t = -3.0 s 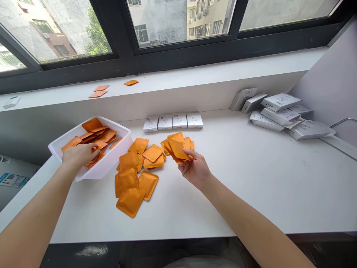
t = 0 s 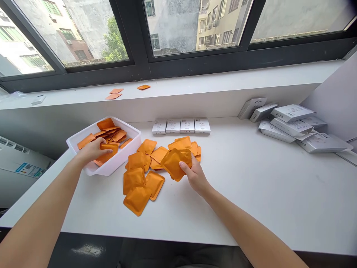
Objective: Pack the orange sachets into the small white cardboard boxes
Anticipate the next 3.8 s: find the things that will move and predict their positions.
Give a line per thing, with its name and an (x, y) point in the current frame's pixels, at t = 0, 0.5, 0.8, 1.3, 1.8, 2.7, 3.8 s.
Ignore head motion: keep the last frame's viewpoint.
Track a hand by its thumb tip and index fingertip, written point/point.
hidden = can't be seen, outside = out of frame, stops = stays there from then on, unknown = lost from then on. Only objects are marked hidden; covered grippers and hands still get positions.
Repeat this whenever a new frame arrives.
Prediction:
bunch of orange sachets: (177, 163) (176, 169) (178, 166) (231, 140) (218, 142) (184, 159) (171, 159)
left hand: (115, 151)/(107, 146) (164, 157)/(159, 159) (170, 160)/(163, 163) (171, 171)/(169, 162) (171, 172)/(174, 161) (173, 172)/(170, 155) (171, 170)/(171, 154)
right hand: (181, 160)/(178, 154) (182, 162)/(176, 157) (180, 159)/(178, 155) (235, 138)/(238, 136) (221, 139)/(223, 137) (185, 157)/(190, 148) (171, 167)/(175, 152)

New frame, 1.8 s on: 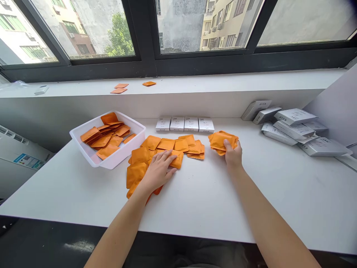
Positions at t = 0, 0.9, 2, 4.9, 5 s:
bunch of orange sachets: (223, 141) (188, 156) (175, 156) hidden hidden
left hand: (175, 168)/(177, 157) (177, 168)/(173, 152) (175, 166)/(175, 151) (102, 133)/(100, 133) (102, 133)/(100, 133)
right hand: (226, 138)/(227, 136) (189, 154)/(194, 146) (175, 164)/(179, 149) (186, 155)/(186, 161) (186, 156)/(186, 161)

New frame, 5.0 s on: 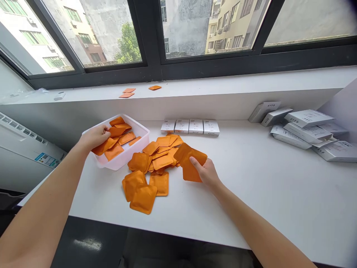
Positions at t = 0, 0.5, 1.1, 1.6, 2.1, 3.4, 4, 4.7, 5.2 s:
fanned bunch of orange sachets: (190, 161) (191, 160) (189, 165) (196, 151) (199, 149) (199, 147) (200, 147) (198, 148) (198, 149)
small handful of orange sachets: (109, 139) (160, 162) (171, 171) (171, 169) (172, 171) (172, 154) (174, 155) stops
left hand: (111, 134)/(109, 135) (162, 147)/(161, 149) (179, 149)/(175, 155) (182, 155)/(180, 155) (183, 153)/(180, 161) (173, 145)/(172, 149) (176, 147)/(174, 152) unknown
right hand: (190, 157)/(190, 163) (193, 155)/(190, 160) (189, 160)/(186, 158) (196, 154)/(195, 149) (201, 151)/(199, 146) (196, 153)/(196, 148) (196, 154)/(195, 148) (194, 156)/(193, 149) (194, 157)/(193, 149)

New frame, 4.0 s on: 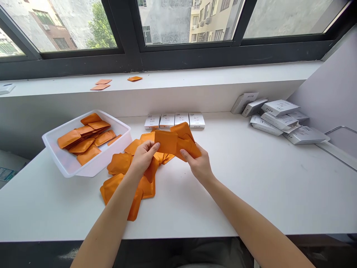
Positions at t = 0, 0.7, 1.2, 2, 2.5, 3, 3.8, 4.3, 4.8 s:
fanned bunch of orange sachets: (186, 141) (183, 143) (183, 143) (179, 146) (182, 144) (182, 145) (176, 149) (171, 164) (187, 157)
small handful of orange sachets: (159, 153) (160, 153) (161, 153) (157, 168) (158, 155) (159, 155) (146, 159) hidden hidden
right hand: (181, 149)/(181, 142) (179, 152)/(179, 144) (179, 152)/(179, 144) (178, 156)/(176, 145) (180, 154)/(179, 142) (180, 154)/(179, 143) (177, 156)/(175, 149) (168, 166)/(166, 164) (190, 148)/(196, 147)

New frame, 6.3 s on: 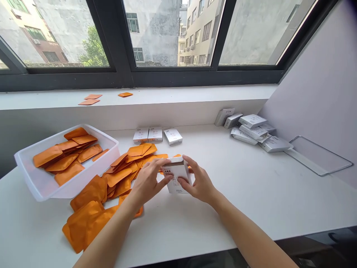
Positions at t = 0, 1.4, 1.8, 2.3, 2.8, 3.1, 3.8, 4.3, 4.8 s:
small white cardboard box: (177, 176) (193, 172) (190, 190) (192, 191) (187, 188) (188, 192) (211, 156) (220, 152) (186, 179)
orange sachet: hidden (153, 149) (179, 164) (181, 168) (183, 172) (193, 174) hidden hidden hidden
orange sachet: hidden hidden hidden hidden hidden hidden (160, 163) (161, 166) (164, 156)
left hand: (170, 174)/(168, 162) (149, 145)/(151, 141) (174, 151)/(179, 154) (179, 171)/(185, 172) (184, 170)/(186, 167) (189, 170)/(187, 179) (166, 165)/(164, 160) (161, 171)/(155, 164) (153, 156)/(152, 156)
right hand: (182, 178)/(182, 157) (197, 169)/(203, 155) (190, 185)/(190, 169) (193, 182)/(185, 174) (189, 184)/(192, 171) (187, 188)/(193, 175) (207, 163)/(222, 155) (216, 155)/(233, 148) (189, 179)/(194, 164)

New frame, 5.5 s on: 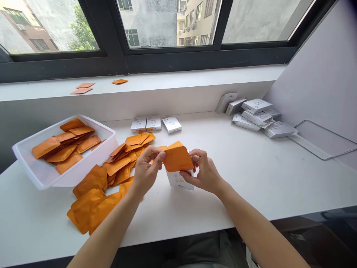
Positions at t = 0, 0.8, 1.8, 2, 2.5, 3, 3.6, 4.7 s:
small white cardboard box: (180, 176) (180, 173) (179, 168) (178, 169) (179, 166) (180, 165) (216, 138) (176, 178)
orange sachet: hidden hidden hidden hidden hidden hidden (160, 154) (171, 166)
left hand: (163, 150)/(160, 156) (166, 158)/(168, 161) (170, 168)/(169, 170) (170, 167)/(171, 164) (172, 169)/(172, 164) (172, 168)/(172, 161) (165, 159)/(160, 145) (161, 160)/(165, 161)
right hand: (182, 171)/(188, 157) (181, 172)/(191, 159) (181, 171)/(190, 158) (181, 171)/(190, 158) (182, 171)/(190, 161) (182, 171)/(192, 162) (211, 145)/(233, 140) (180, 179)/(187, 162)

